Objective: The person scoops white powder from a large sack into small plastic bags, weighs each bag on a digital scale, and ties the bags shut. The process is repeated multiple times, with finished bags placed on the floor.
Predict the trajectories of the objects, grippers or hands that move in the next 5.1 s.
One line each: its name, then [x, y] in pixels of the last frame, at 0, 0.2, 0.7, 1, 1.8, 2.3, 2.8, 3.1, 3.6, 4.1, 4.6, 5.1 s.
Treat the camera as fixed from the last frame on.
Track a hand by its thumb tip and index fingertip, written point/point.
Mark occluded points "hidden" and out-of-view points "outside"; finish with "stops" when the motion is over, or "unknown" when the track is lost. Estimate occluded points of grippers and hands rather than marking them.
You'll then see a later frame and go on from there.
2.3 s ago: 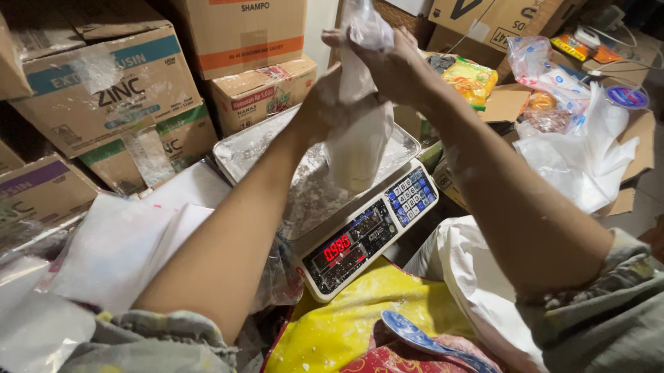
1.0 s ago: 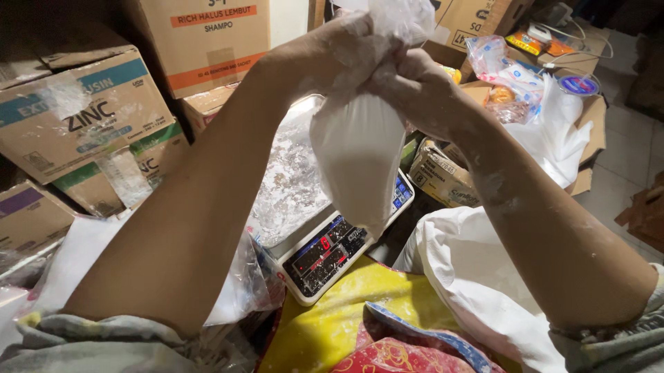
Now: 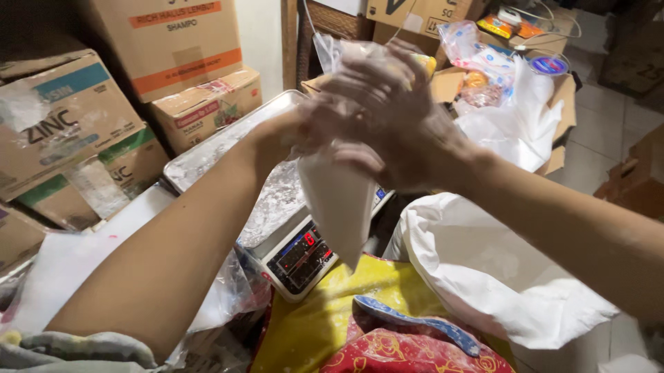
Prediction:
small plastic bag of white powder: [338, 197] [349, 227] [339, 261] [377, 233] [461, 170] [369, 126] [336, 247] [340, 266] [343, 261] [331, 268] [334, 266] [334, 263]
left hand: [363, 109]/[369, 117] [391, 148]/[400, 156] [399, 211]/[387, 229] [428, 254]/[470, 270] [407, 95]/[412, 108] [383, 81]/[384, 92] [348, 201]/[350, 190] [341, 229]/[342, 222] [329, 237]/[337, 215] [323, 220]/[312, 208] [323, 219]/[309, 200] [338, 225]/[334, 222]
right hand: [345, 147]/[335, 83] [357, 185]/[337, 104] [417, 244]/[438, 203] [510, 317]/[518, 305] [452, 145]/[448, 165] [383, 106]/[375, 119] [368, 185]/[356, 195] [352, 209]/[348, 219] [338, 230]/[339, 211] [337, 223]/[363, 213] [343, 222]/[362, 209] [349, 228]/[359, 196]

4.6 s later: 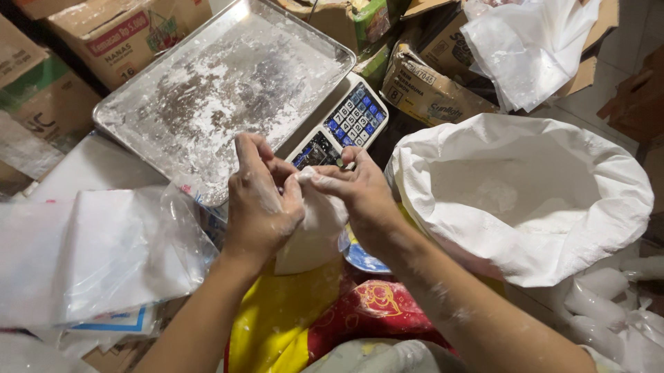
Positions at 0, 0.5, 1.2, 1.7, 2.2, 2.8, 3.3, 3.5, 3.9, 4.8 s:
small plastic bag of white powder: [311, 230] [312, 225] [307, 226] [317, 226] [310, 235] [306, 234] [324, 209] [348, 184] [514, 204] outside
left hand: [292, 176]/[272, 154] [312, 183]/[307, 178] [296, 162]/[302, 166] [301, 188]/[314, 161] [311, 186]/[324, 187] [300, 194]/[314, 204] [329, 155]/[345, 164] [370, 124]/[383, 139] [589, 106]/[583, 127] [582, 352]/[581, 338]
right hand: [318, 177]/[341, 157] [327, 184]/[336, 142] [312, 182]/[310, 175] [318, 174]/[322, 181] [309, 173]/[311, 190] [306, 173]/[306, 201] [352, 135]/[345, 143] [402, 160]/[381, 128] [521, 206]/[487, 190] [565, 372]/[546, 358]

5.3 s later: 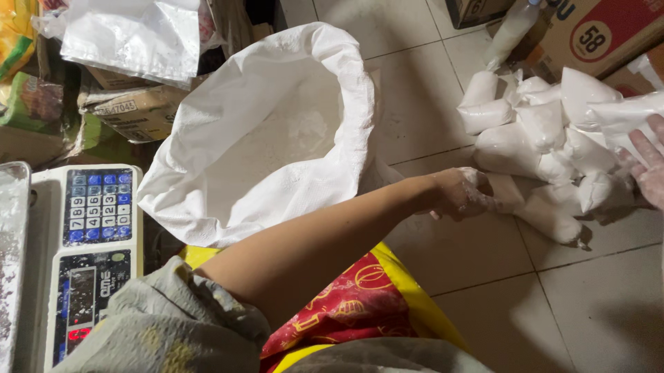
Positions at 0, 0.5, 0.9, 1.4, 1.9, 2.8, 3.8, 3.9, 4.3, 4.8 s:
small plastic bag of white powder: [628, 122] [570, 218] [570, 218] [570, 218] hidden hidden hidden hidden hidden hidden
metal weighing tray: [8, 259] [8, 259] [8, 259] [8, 259] [8, 259] [19, 269] outside outside [28, 227] [149, 158]
left hand: [495, 208]/[487, 203] [490, 198]/[485, 193] [475, 171]/[482, 161] [322, 146]/[348, 179] [64, 274]/[47, 271] outside outside outside outside outside
right hand: [660, 131]/[657, 112] [589, 130]/[578, 128] [550, 122]/[542, 119] [457, 78]/[455, 69] [153, 221]/[156, 204] [32, 308]/[49, 292] outside outside outside/[8, 288] [338, 186]/[336, 163]

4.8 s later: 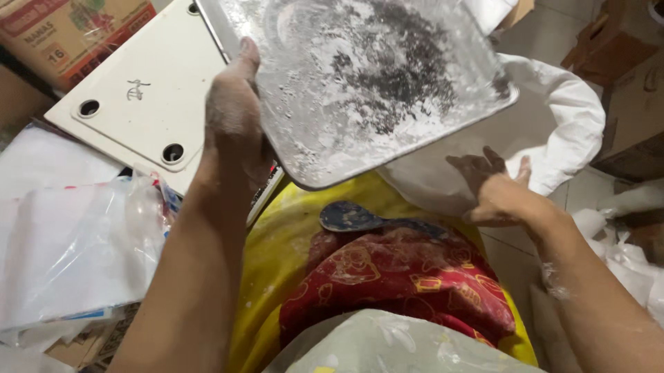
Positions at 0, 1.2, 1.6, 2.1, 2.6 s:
metal weighing tray: [358, 78] [387, 73] [380, 73] [382, 70] [399, 84]
left hand: [246, 45]/[283, 47] [397, 24]/[377, 6] [382, 8]/[370, 19] outside/[372, 15] [424, 1]/[417, 1]
right hand: [476, 209]/[483, 191] [448, 120]/[427, 124] [457, 115]/[440, 126] [468, 127]/[436, 137] [471, 78]/[457, 101]

